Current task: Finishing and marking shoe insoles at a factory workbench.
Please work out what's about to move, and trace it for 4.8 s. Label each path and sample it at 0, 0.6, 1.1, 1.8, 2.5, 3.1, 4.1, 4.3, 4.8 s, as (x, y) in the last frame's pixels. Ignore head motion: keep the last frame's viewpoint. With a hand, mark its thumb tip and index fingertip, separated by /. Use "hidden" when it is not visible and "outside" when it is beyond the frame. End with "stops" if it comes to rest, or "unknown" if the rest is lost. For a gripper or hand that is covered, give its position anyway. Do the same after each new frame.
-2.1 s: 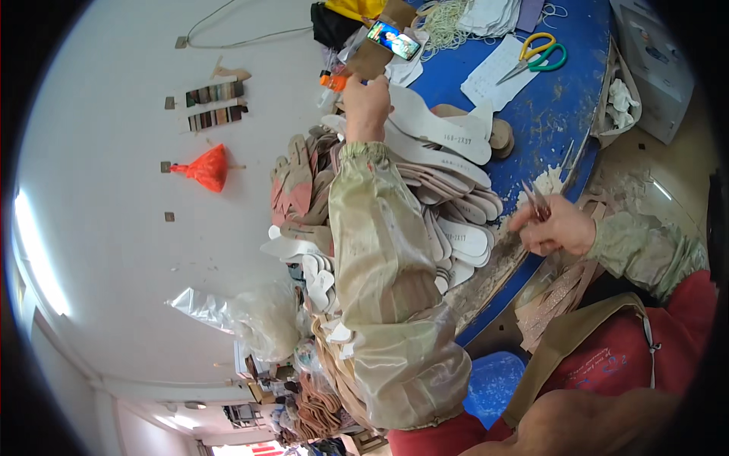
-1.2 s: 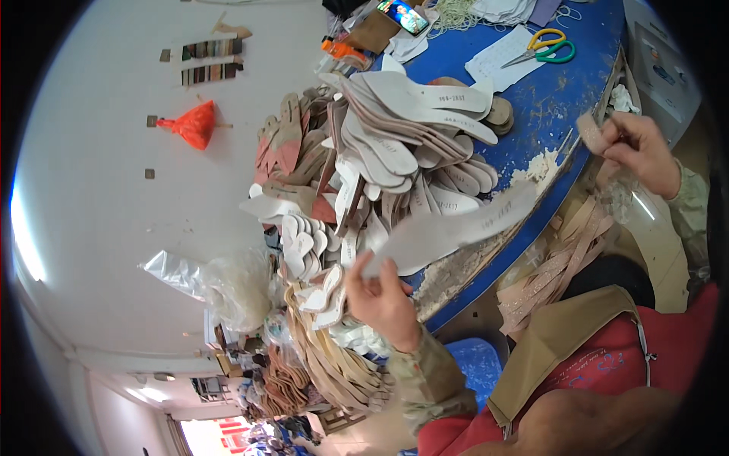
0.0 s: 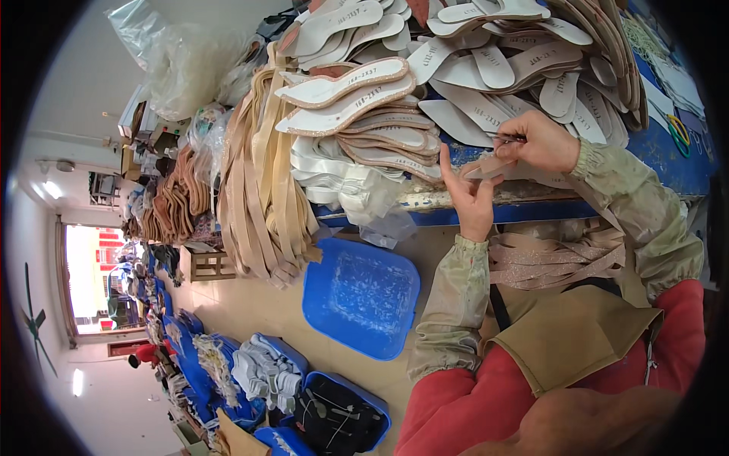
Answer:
white pointed insole: (519, 171) (521, 169) (534, 175) (569, 182) (569, 174) (575, 162) (632, 219) (665, 257) (628, 275)
small dark thread snips: (509, 138) (505, 124) (548, 147) (578, 168) (616, 160) (618, 178) (681, 208) (686, 214) hidden
glittery pink trim strip: (492, 166) (489, 160) (517, 159) (567, 173) (591, 163) (602, 173) (664, 201) (679, 222) (658, 228)
left hand: (487, 178)/(445, 146) (479, 171)/(471, 155) (506, 164)/(504, 158) (555, 170)/(552, 164) (587, 173)/(572, 135) (588, 162)/(586, 149) (639, 204)/(639, 185) (672, 243)/(663, 218) (636, 256)/(628, 246)
right hand: (505, 155)/(507, 156) (505, 151)/(507, 153) (541, 161)/(545, 161) (577, 174)/(583, 174) (615, 176)/(612, 171) (618, 185)/(619, 175) (674, 218)/(671, 218) (685, 230)/(684, 232) (690, 244)/(688, 246)

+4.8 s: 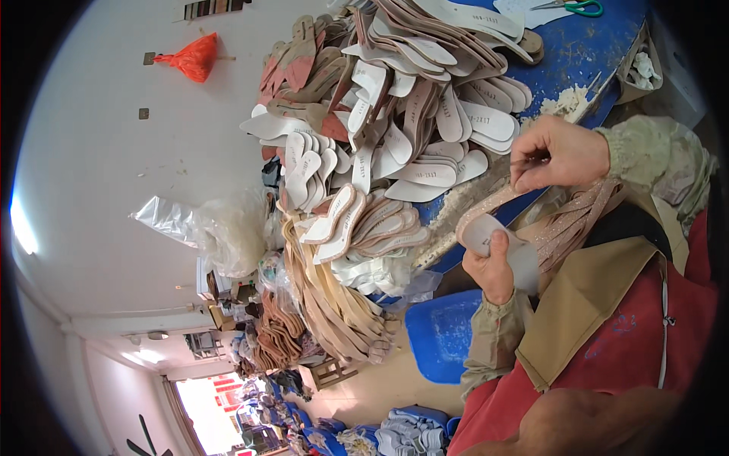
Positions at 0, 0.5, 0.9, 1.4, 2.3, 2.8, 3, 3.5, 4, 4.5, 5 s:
white pointed insole: (509, 247) (525, 230) (513, 240) (486, 224) (463, 228) (434, 265) (449, 247) (493, 241) (503, 233) (503, 235) (488, 238)
small dark thread snips: hidden hidden hidden (545, 173) (541, 206) (523, 218) (546, 193) hidden hidden hidden (557, 188)
glittery pink trim strip: (490, 204) (499, 207) (515, 228) (508, 202) (498, 207) (457, 233) (484, 227) (530, 220) (540, 215) (543, 215) (516, 226)
left hand: (503, 231)/(499, 225) (511, 210)/(503, 202) (533, 222)/(528, 215) (476, 208)/(474, 205) (474, 209)/(475, 205) (459, 268)/(458, 245) (464, 245)/(463, 226) (493, 236)/(493, 224) (501, 229)/(504, 216) (503, 232)/(506, 218) (487, 239)/(487, 219)
right hand: (527, 190)/(530, 191) (529, 213)/(535, 210) (543, 225)/(546, 222) (542, 197)/(538, 195) (532, 223)/(537, 221) (520, 231)/(520, 229) (540, 209)/(540, 208) (554, 225)/(550, 224) (550, 217)/(544, 212) (550, 217)/(543, 214) (551, 196)/(545, 204)

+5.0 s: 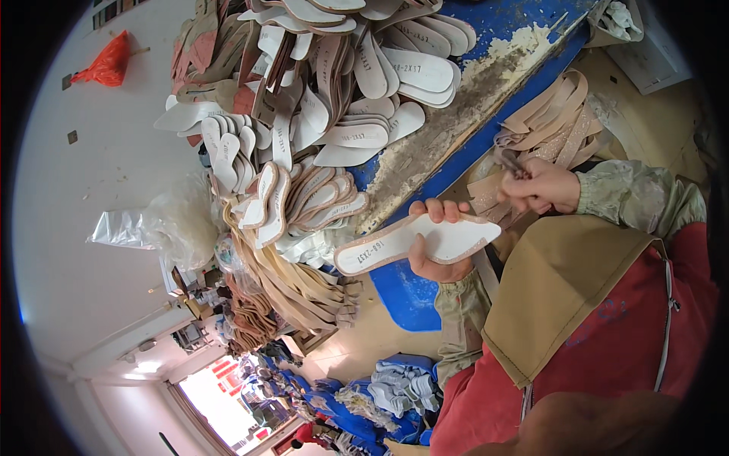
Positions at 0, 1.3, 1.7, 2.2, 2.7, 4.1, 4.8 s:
white pointed insole: (419, 236) (429, 229) (441, 219) (437, 210) (489, 202) (468, 223) (455, 215)
small dark thread snips: (513, 165) (493, 216) (455, 204) (457, 194) (460, 178) hidden hidden
glittery pink trim strip: (456, 218) (448, 203) (422, 201) (456, 191) (449, 168) (476, 211) (469, 201)
left hand: (419, 237)/(417, 211) (403, 227)/(404, 204) (419, 211)/(428, 206) (411, 201)/(422, 196) (453, 206)/(482, 189) (400, 208)/(424, 187) (410, 218)/(425, 184)
right hand: (504, 178)/(496, 186) (488, 220)/(504, 219) (462, 216)/(475, 213) (493, 206)/(507, 203) (462, 200)/(478, 197) (514, 227)/(517, 226) (502, 212)/(505, 215)

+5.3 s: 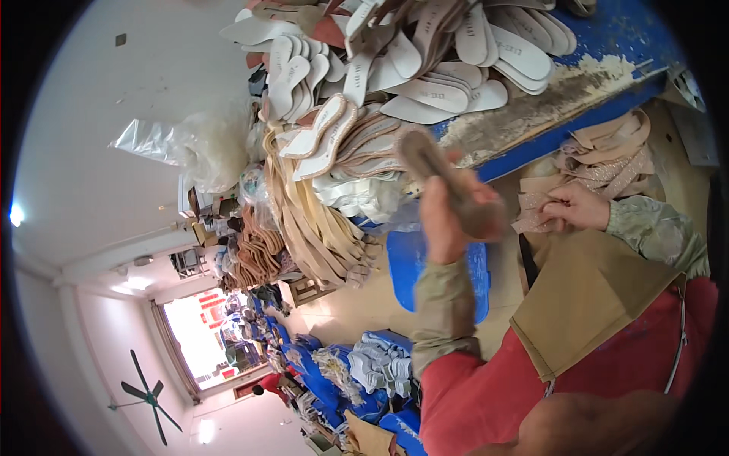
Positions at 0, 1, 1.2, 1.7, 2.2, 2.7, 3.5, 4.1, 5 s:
white pointed insole: (447, 182) (329, 146) stops
glittery pink trim strip: (458, 179) (335, 150) stops
glittery pink trim strip: hidden hidden hidden (541, 213) (552, 211) (562, 210) (555, 240) (476, 243) (509, 240)
bunch of pink trim strips: (587, 165) (567, 178) (587, 186) (597, 182) (584, 199) (578, 180) stops
left hand: (437, 176)/(455, 147) (497, 219)/(492, 208) (519, 233)/(516, 222) (487, 238)/(485, 236) (497, 234)/(498, 231) (516, 210)/(545, 189) (508, 217)/(534, 204) (435, 243)/(433, 221) (459, 262)/(470, 270)
right hand: (548, 210)/(550, 218) (593, 130)/(583, 116) (644, 141)/(638, 125) (667, 137)/(669, 133) (618, 167)/(625, 167) (597, 214)/(601, 214) (609, 268)/(609, 253) (510, 236)/(502, 224) unknown

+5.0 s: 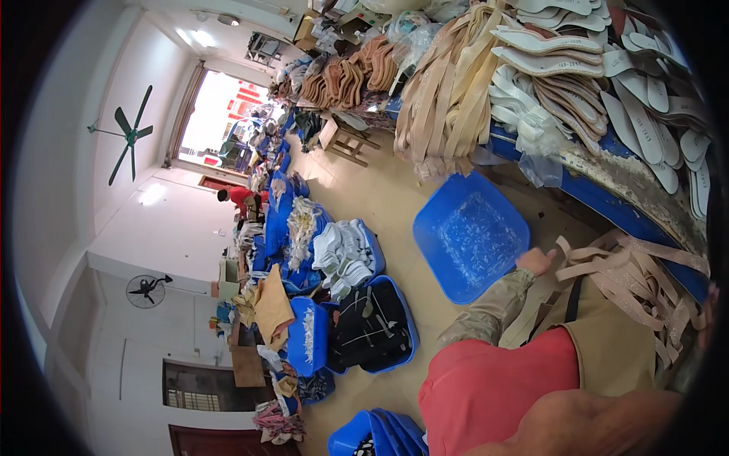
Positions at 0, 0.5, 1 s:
glittery pink trim strip: (654, 270) (671, 283) (663, 276)
left hand: (565, 249)/(558, 264) (648, 208)/(657, 200) (645, 189)/(649, 179)

